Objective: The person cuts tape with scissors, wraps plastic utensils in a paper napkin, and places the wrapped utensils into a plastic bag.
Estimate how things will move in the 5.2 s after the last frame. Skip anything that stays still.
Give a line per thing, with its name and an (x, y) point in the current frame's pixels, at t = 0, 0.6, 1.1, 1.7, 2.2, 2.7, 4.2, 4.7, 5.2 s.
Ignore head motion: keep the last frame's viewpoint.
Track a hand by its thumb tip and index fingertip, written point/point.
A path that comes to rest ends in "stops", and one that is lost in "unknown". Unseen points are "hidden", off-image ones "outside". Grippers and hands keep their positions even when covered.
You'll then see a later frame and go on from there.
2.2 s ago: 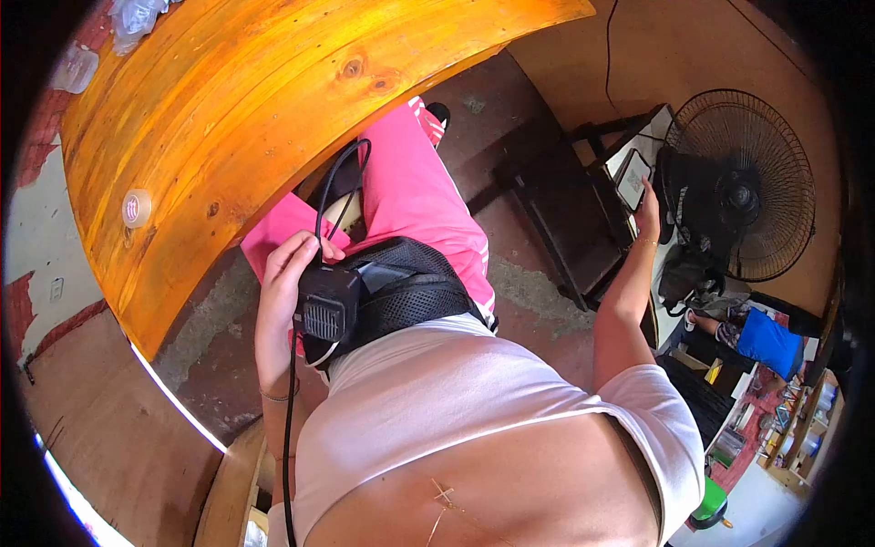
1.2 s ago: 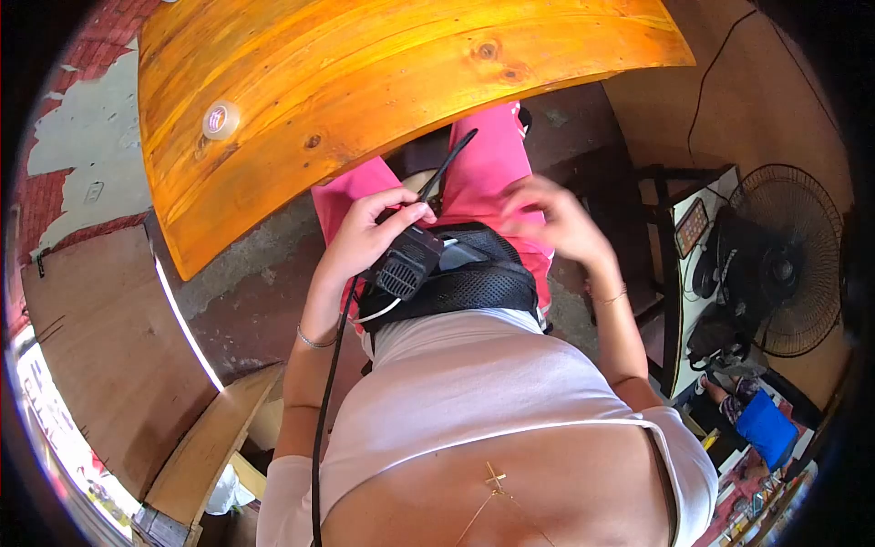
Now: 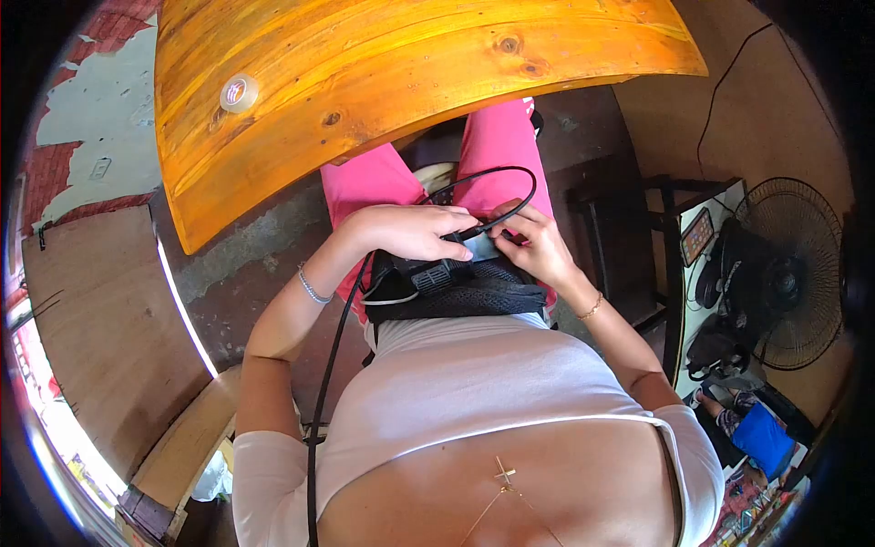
black vented electronic device with cable: (429, 271) (433, 259) (425, 263) (438, 242) (441, 252) (446, 249) (458, 237) (452, 217) (466, 212)
left hand: (470, 260)/(478, 233) (456, 229)/(473, 234) (406, 236)/(442, 219) (421, 213)/(423, 196) (422, 216)/(427, 199) (450, 207)/(447, 188) (442, 216)/(429, 214) (445, 211)/(424, 198) (459, 207)/(447, 189)
right hand: (498, 240)/(499, 231) (485, 254)/(482, 213) (475, 278)/(431, 230) (487, 244)/(455, 213) (479, 265)/(450, 224) (490, 256)/(462, 222) (513, 212)/(499, 194) (480, 199)/(478, 187) (498, 204)/(488, 190)

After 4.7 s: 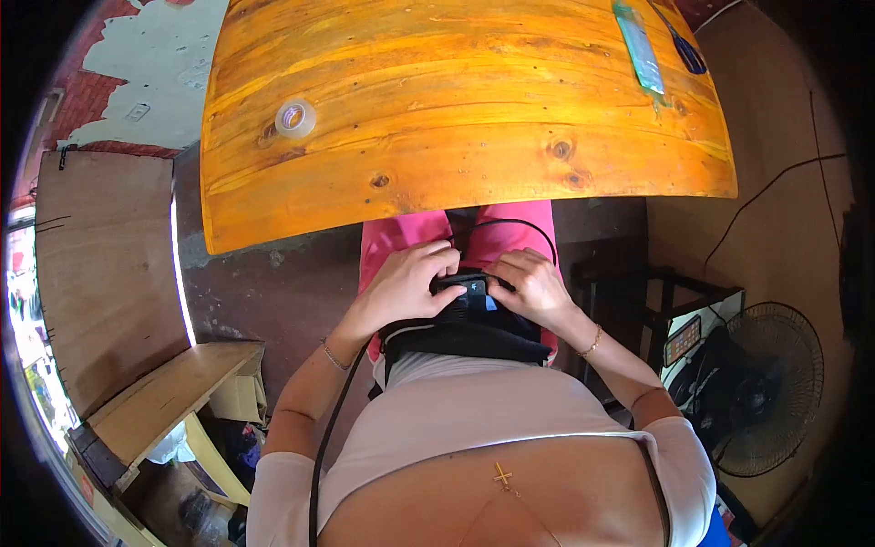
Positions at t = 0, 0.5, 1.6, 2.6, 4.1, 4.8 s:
roll of clear tape: (295, 119) (295, 119) (295, 119) (422, 173) (470, 203) (480, 210)
left hand: (461, 291)/(446, 274) (474, 289)/(469, 271) (440, 202)/(444, 196) (409, 205)/(403, 186) (453, 222)/(433, 154) (463, 225)/(452, 186)
right hand: (494, 285)/(495, 274) (509, 296)/(504, 281) (688, 41)/(694, 45) (430, 202)/(428, 125) (503, 211)/(484, 189) (513, 220)/(495, 196)

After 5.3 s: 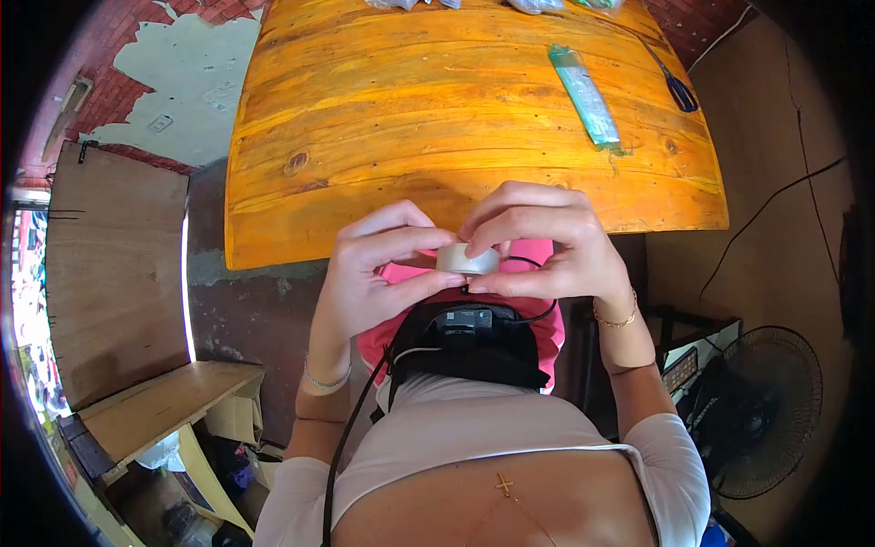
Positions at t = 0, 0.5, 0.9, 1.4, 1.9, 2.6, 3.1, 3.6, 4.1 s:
roll of clear tape: (466, 258) (467, 289) (472, 305) (493, 329) (499, 321) (497, 302) (501, 304) stops
left hand: (454, 280)/(452, 240) (444, 293)/(452, 262) (459, 305)/(468, 278) (477, 327)/(489, 304) (485, 318)/(481, 304) (499, 311)/(499, 318) (504, 311)/(503, 320) stops
right hand: (485, 275)/(473, 253) (489, 287)/(484, 268) (559, 252)/(562, 243) (505, 310)/(501, 298) (521, 278)/(522, 270) (512, 247)/(516, 244) (512, 231)/(512, 227) (510, 232)/(518, 218) (572, 155)/(570, 141)

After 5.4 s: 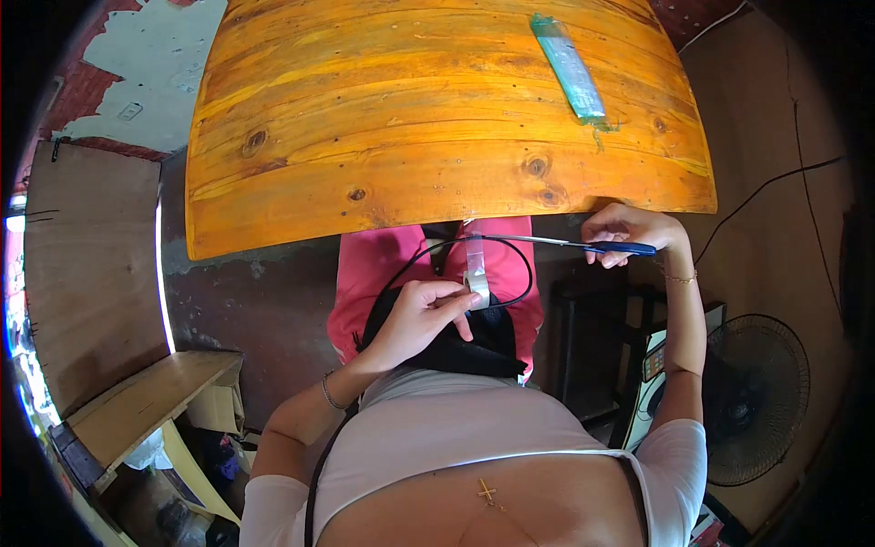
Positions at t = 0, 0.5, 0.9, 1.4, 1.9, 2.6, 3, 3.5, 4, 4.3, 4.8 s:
roll of clear tape: (476, 289) (476, 288) (475, 304) (492, 307) (486, 298) (492, 270) (493, 268) (494, 273) stops
blue-handled scissors: (581, 245) (560, 238) (567, 237) (530, 214) (518, 207) (479, 175) (476, 172) (478, 159) (542, 190) (611, 249) (574, 235)
left hand: (474, 298)/(481, 302) (472, 298)/(477, 305) (471, 319)/(475, 317) (484, 341)/(481, 321) (481, 327)/(481, 314) (488, 276)/(493, 288) (490, 275)/(497, 286) (491, 270)/(492, 290) stops
right hand: (601, 269)/(596, 259) (570, 259)/(580, 252) (580, 257)/(592, 252) (521, 285)/(522, 248) (506, 268)/(514, 248) (498, 205)/(506, 191) (495, 200)/(504, 187) (493, 202)/(504, 172) (552, 235)/(560, 209) (621, 271)/(625, 269) (584, 253)/(597, 251)

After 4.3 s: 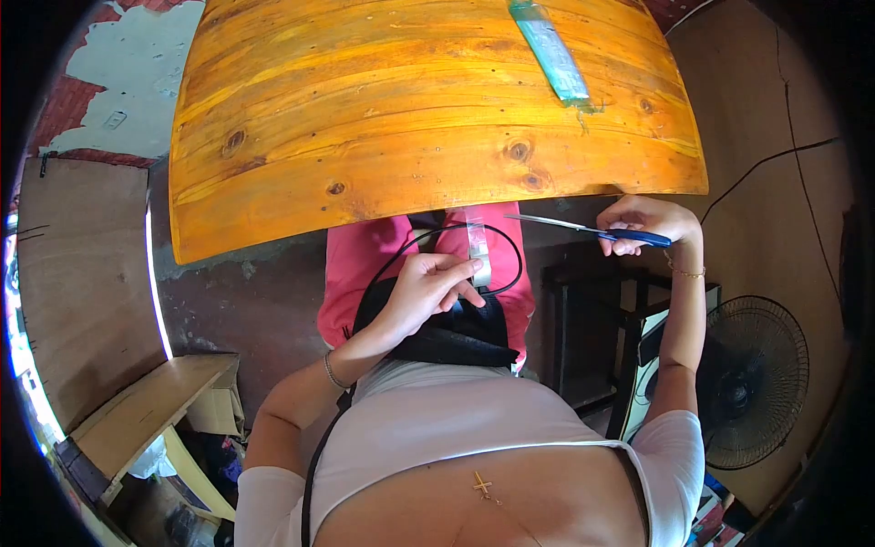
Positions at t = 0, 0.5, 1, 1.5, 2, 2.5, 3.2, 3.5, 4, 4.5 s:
roll of clear tape: (480, 268) (479, 266) (483, 284) (493, 272) (490, 270) (498, 251) stops
blue-handled scissors: (597, 232) (560, 219) (579, 220) (531, 192) (499, 204) (490, 165) (469, 166) (470, 162) (474, 149) (472, 144)
left hand: (476, 262)/(476, 283) (477, 264)/(475, 283) (486, 294)/(487, 298) (491, 299)/(493, 291) (491, 294)/(489, 287) (497, 261)/(498, 262) (496, 266)/(500, 267) (497, 265)/(500, 266) (497, 261)/(496, 269) (496, 257)/(498, 268)
right hand: (610, 255)/(614, 252) (571, 238)/(585, 235) (591, 242)/(604, 235) (525, 239)/(529, 222) (507, 256)/(513, 240) (507, 195)/(512, 182) (492, 188)/(495, 175) (491, 187)/(495, 173) (497, 189)/(504, 159) (501, 190)/(507, 160)

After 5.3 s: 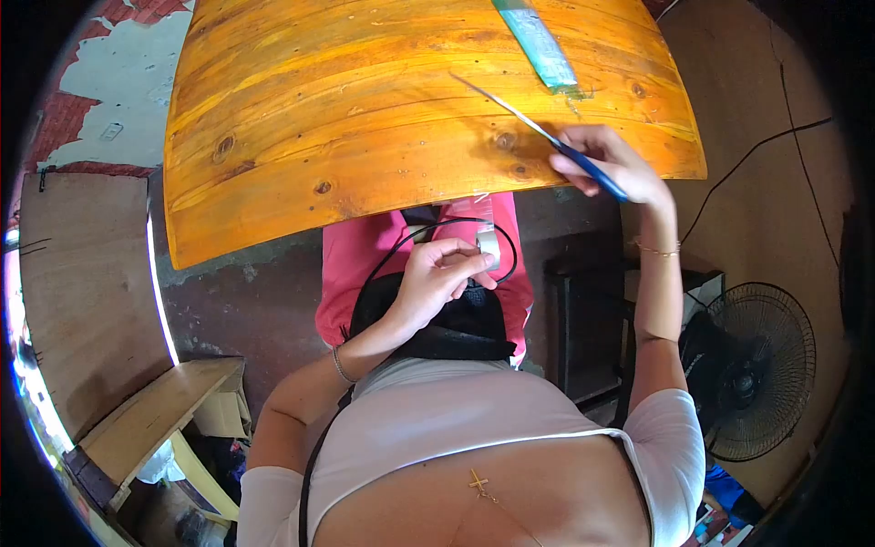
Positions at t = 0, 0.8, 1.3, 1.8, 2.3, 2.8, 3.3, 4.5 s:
roll of clear tape: (488, 249) (491, 247) (491, 273) (426, 275) (415, 272) (402, 229) (416, 251) (423, 264)
blue-handled scissors: (554, 141) (573, 206) (595, 204) (434, 166) (392, 185) (375, 149) (370, 154) (377, 139)
left hand: (487, 258)/(489, 262) (490, 259)/(493, 261) (491, 283)/(489, 283) (429, 306)/(422, 300) (422, 299)/(414, 294) (405, 245)/(407, 243) (415, 250)/(420, 255) (419, 252)/(423, 262)
right hand: (550, 167)/(575, 174) (586, 224)/(601, 223) (607, 225)/(618, 219) (446, 233)/(446, 209) (412, 242)/(420, 220) (414, 182)/(416, 167) (403, 183)/(402, 160) (412, 197)/(417, 144)

